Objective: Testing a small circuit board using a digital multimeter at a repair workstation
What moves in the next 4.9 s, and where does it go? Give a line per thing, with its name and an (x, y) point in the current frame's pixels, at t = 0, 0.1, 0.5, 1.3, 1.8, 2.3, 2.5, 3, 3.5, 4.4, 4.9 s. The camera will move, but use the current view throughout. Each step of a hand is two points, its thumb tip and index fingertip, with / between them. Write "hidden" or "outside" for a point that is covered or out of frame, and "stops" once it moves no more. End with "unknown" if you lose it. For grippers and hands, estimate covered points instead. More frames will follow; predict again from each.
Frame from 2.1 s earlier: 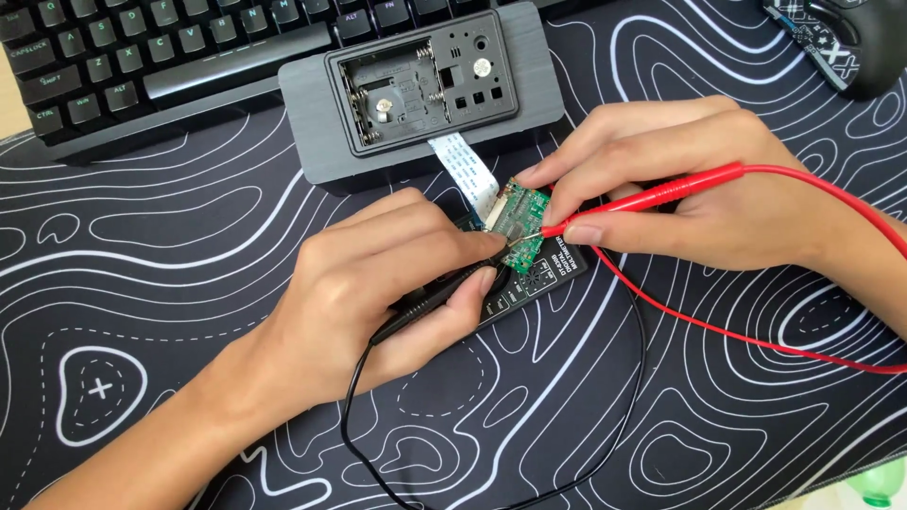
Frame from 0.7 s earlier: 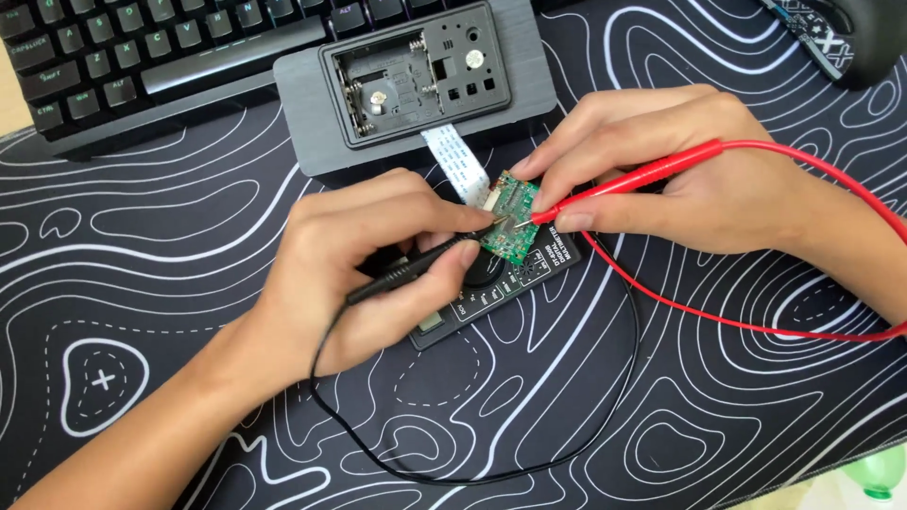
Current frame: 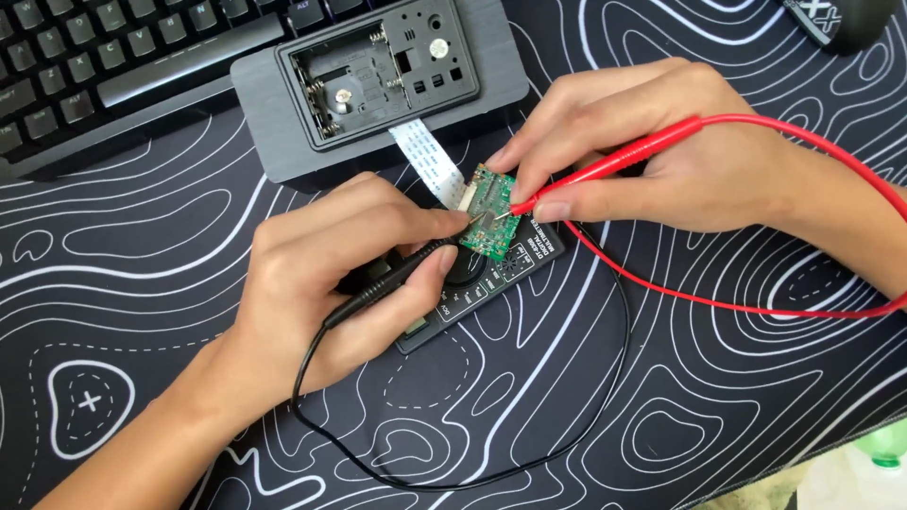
left hand: (447, 253)/(465, 225) (450, 254)/(463, 224) (451, 254)/(466, 227) (457, 256)/(471, 229) (452, 260)/(464, 238) (454, 260)/(471, 239) (453, 258)/(465, 235) (446, 269)/(464, 248) stops
right hand: (537, 215)/(519, 200) (538, 216)/(520, 198) (533, 208)/(518, 199) (536, 212)/(516, 204) (548, 207)/(526, 200) (544, 200)/(530, 199) (544, 207)/(524, 203) (544, 195)/(527, 198) (546, 214)/(521, 208) stops

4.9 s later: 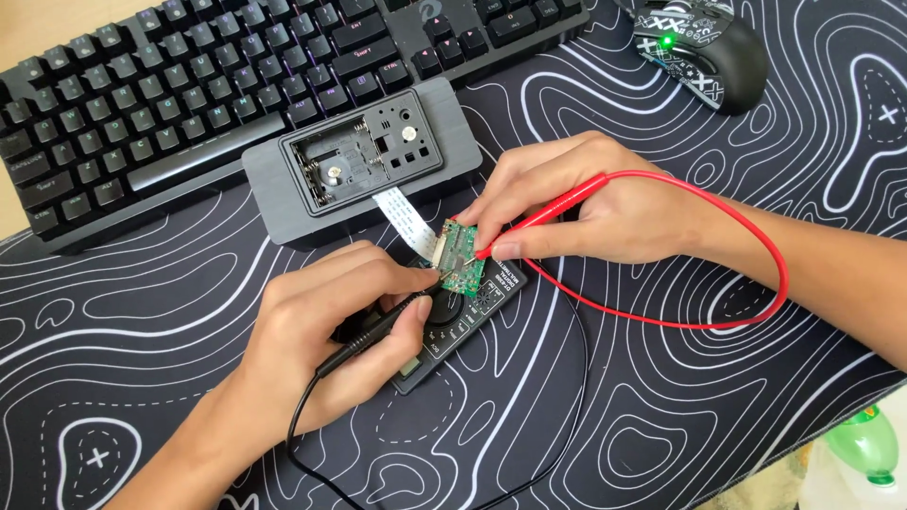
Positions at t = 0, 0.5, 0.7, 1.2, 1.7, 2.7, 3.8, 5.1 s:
black multimeter probe: (371, 334) (371, 332) (371, 333) (376, 338) (386, 329) (379, 340) (390, 336) (371, 346)

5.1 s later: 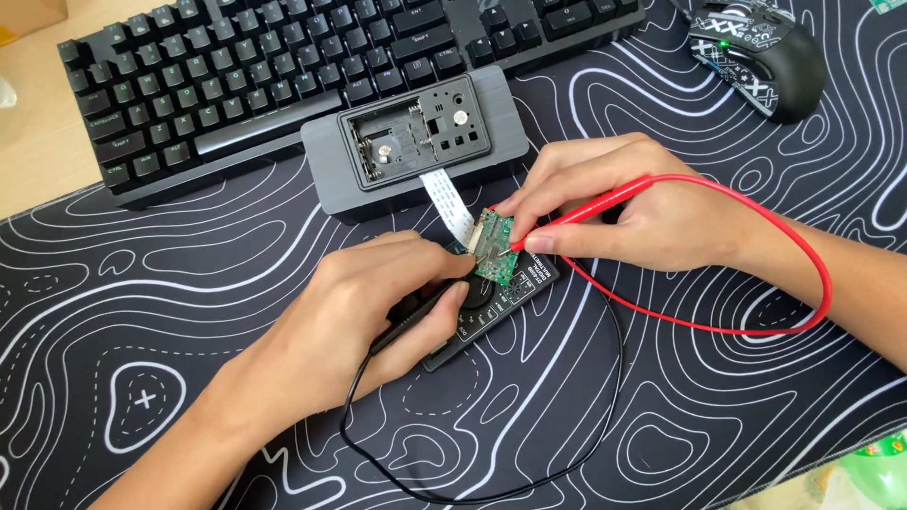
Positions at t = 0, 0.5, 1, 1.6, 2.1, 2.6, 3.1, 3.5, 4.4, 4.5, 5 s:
black multimeter probe: (415, 315) (417, 315) (418, 315) (419, 317) (421, 314) (417, 302) (408, 303) (406, 298) (409, 312) (412, 307) (407, 303)
left hand: (462, 295)/(474, 271) (466, 294)/(471, 282) (470, 292)/(473, 281) (471, 295)/(474, 284) (469, 289)/(474, 284) (463, 286)/(458, 292) (464, 273)/(455, 289) (463, 273)/(443, 292) (462, 284)/(454, 291) (460, 283)/(443, 297) (464, 289)/(427, 307)

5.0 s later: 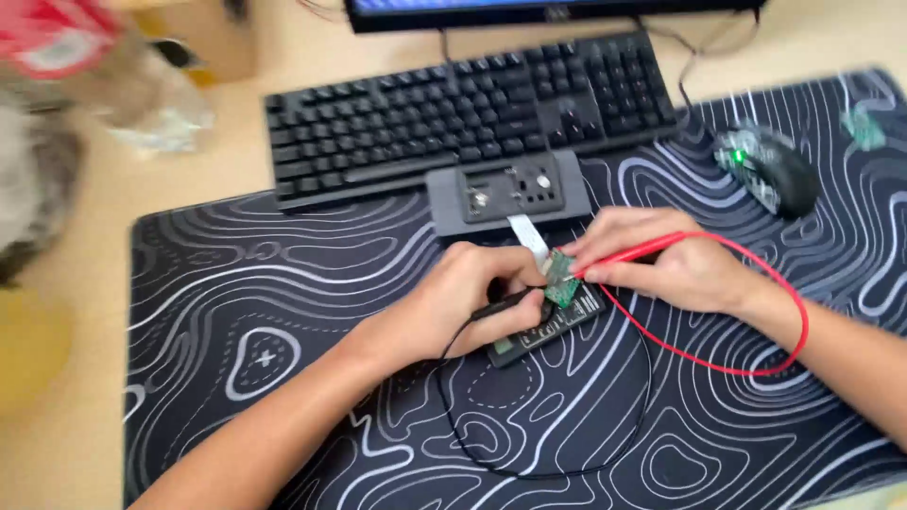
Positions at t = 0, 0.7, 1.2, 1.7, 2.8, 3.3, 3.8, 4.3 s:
red multimeter probe: (629, 254) (638, 266) stops
black multimeter probe: (502, 303) (506, 316) (507, 317) (508, 315) (501, 297) (505, 286) (514, 282) (521, 267)
left hand: (544, 299)/(517, 307) (544, 294)/(543, 306) (543, 297)/(533, 309) (548, 292)/(541, 307) (546, 286)/(550, 295) (542, 284)/(554, 277) (555, 274)/(562, 276) (559, 268)/(557, 252)

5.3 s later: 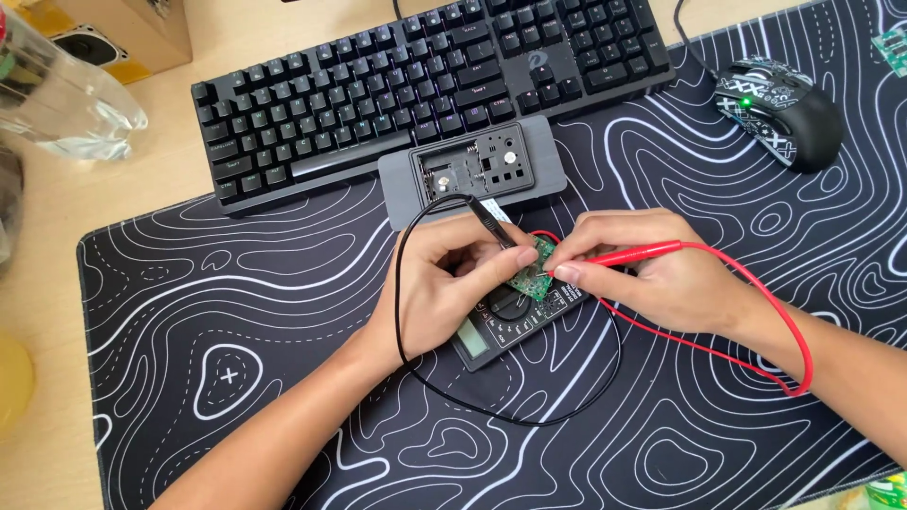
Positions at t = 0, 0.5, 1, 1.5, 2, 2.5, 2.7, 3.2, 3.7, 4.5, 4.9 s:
black multimeter probe: (495, 227) (509, 241) (495, 262) (492, 265) (486, 259) (487, 258) (486, 258) (488, 257) (482, 255) (475, 272) (489, 376)
left hand: (530, 252)/(534, 245) (535, 259)/(536, 259) (529, 273)/(533, 259) (523, 277)/(529, 265) (520, 271)/(529, 258) (522, 273)/(529, 262) (521, 272)/(529, 264) (522, 271)/(529, 258) (517, 269)/(527, 266) (523, 282)/(529, 265) (553, 347)/(549, 329)

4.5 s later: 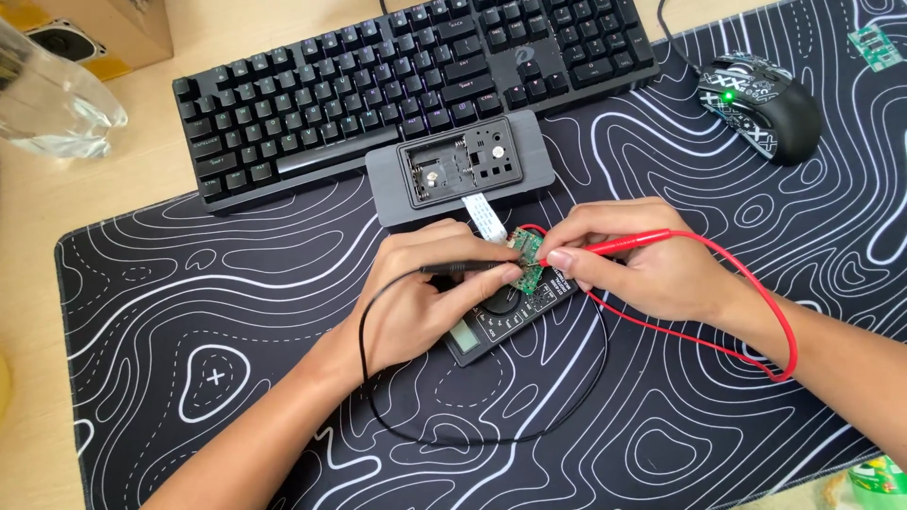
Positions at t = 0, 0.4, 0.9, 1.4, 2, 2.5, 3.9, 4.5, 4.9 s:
green circuit board: (527, 261) (522, 261) (525, 256) (527, 254) (527, 258) (530, 255) (527, 249) (536, 242) (537, 231)
red multimeter probe: (607, 248) (609, 246) (616, 258) (623, 265) (624, 272) (623, 262) (632, 264) (629, 243) (650, 235)
black multimeter probe: (465, 266) (480, 370) (472, 353) (473, 350) (473, 345) (463, 353) (470, 337) (486, 341) (494, 336)
black digital multimeter: (503, 305) (503, 305) (503, 305) (489, 272) (489, 251) stops
left hand: (512, 275)/(518, 258) (543, 339)/(539, 322) (512, 293)/(506, 292) (541, 350)/(540, 346) (520, 306)/(522, 285) (519, 309)/(517, 292) (518, 291)/(512, 283) (524, 292)/(527, 273) (526, 285)/(530, 266)
right hand: (556, 254)/(542, 260) (561, 262)/(542, 261) (563, 269)/(548, 252) (568, 277)/(555, 257) (568, 282)/(552, 263) (570, 271)/(555, 249) (573, 269)/(565, 255) (571, 245)/(563, 227) (581, 226)/(585, 219)

